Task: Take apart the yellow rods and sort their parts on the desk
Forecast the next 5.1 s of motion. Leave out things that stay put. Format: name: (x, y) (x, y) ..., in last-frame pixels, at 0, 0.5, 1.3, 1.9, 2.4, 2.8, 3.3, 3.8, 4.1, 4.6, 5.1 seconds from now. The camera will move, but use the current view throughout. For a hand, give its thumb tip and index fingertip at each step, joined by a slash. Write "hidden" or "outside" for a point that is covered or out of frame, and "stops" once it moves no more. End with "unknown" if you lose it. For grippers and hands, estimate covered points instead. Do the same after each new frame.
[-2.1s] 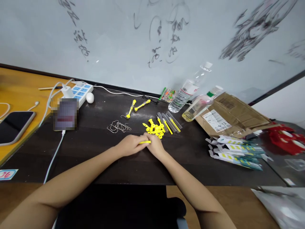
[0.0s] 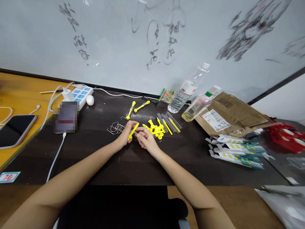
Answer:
thin yellow stick: (133, 130) (144, 131) (142, 134) (137, 126) (140, 134) (140, 132) (150, 126) (173, 120) (167, 123) (167, 123) hidden
left hand: (161, 116)/(167, 120) (169, 123)/(171, 126) (168, 128)/(165, 128) (162, 115)/(162, 118) (167, 121)/(166, 122) (168, 123)/(165, 122) (174, 133)/(171, 131) (171, 130)/(172, 128) (169, 131)/(171, 129) (163, 122)/(165, 119) (161, 108)/(159, 105)
right hand: (166, 130)/(166, 129) (176, 122)/(178, 125) (167, 133)/(168, 129) (182, 123)/(184, 120) (183, 128)/(179, 123) (172, 130)/(171, 131) (177, 125)/(177, 124) (201, 115)/(202, 115) (198, 121)/(196, 117) (198, 120)/(196, 118) (192, 119)/(190, 118)

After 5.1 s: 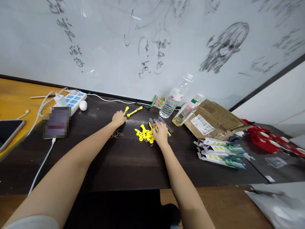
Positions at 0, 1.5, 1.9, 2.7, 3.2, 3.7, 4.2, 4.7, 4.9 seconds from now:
yellow rod with clear sleeve: (124, 113) (127, 133) (113, 149) (113, 145) (115, 144) stops
metal wire hook: hidden hidden (128, 152) (124, 147) (124, 146) (124, 145) (125, 147) (124, 146) hidden
left hand: (154, 114)/(153, 110) (157, 132)/(159, 129) (160, 141)/(161, 132) (160, 141)/(161, 137) stops
right hand: (184, 124)/(182, 123) (174, 120)/(172, 122) (162, 133)/(165, 136) (162, 137)/(165, 141) (163, 135)/(167, 141) (163, 141)/(165, 138) (164, 136)/(166, 142) (163, 142)/(166, 140) (164, 138)/(166, 141)

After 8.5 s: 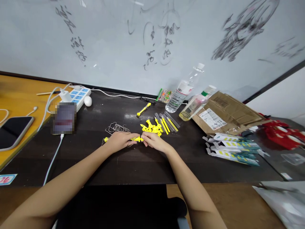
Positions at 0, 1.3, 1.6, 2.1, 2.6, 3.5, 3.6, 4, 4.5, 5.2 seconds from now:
small yellow nut: (142, 139) (142, 139) (142, 139) (142, 138) (142, 138) (152, 127) (150, 128) (149, 129) hidden hidden
metal wire hook: hidden (131, 144) hidden hidden hidden hidden hidden (133, 143) (133, 142) (135, 139)
left hand: (166, 139)/(168, 132) (165, 139)/(168, 132) (165, 138)/(168, 132) (165, 138)/(168, 132) (165, 138)/(168, 132) (164, 137)/(166, 131) (164, 137)/(166, 131) (162, 136)/(167, 130) (161, 135)/(167, 129) (161, 133)/(165, 125)
right hand: (170, 132)/(174, 139) (169, 138)/(171, 134) (171, 133)/(173, 138) (169, 137)/(171, 135) (170, 132)/(173, 138) (180, 125)/(181, 123) (179, 125)/(180, 123) (179, 126)/(177, 123) (180, 126)/(177, 123) (166, 133)/(167, 135)

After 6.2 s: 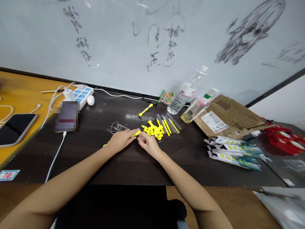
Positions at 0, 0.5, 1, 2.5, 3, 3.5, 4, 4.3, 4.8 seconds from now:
right hand: (168, 135)/(170, 138) (168, 138)/(167, 138) (169, 132)/(171, 136) (168, 130)/(168, 129) (166, 130)/(168, 130) (166, 131)/(168, 130) (166, 132)/(168, 130) (166, 132)/(168, 130) (166, 133)/(168, 133)

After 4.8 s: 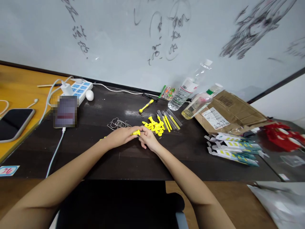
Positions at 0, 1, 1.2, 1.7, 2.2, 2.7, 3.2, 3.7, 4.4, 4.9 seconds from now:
metal wire hook: hidden (140, 131) (142, 132) (138, 124) (123, 119) hidden hidden hidden hidden hidden
yellow end cap: hidden (136, 128) (135, 129) (139, 138) (139, 139) (138, 138) (140, 132) (147, 128) (144, 137) (144, 136)
left hand: (165, 132)/(170, 125) (165, 128)/(166, 121) (164, 129)/(165, 120) (169, 138)/(169, 132) (165, 136)/(168, 132) (163, 136)/(164, 133) (166, 132)/(166, 128) (165, 131)/(165, 128) (162, 130)/(162, 127) (161, 128)/(162, 124)
right hand: (166, 129)/(168, 129) (167, 127)/(167, 127) (170, 128)/(169, 125) (170, 123)/(167, 116) (157, 118)/(153, 112) (165, 119)/(162, 118) (171, 127)/(171, 126) (178, 121)/(178, 124) (171, 131)/(174, 133) (170, 131)/(172, 133)

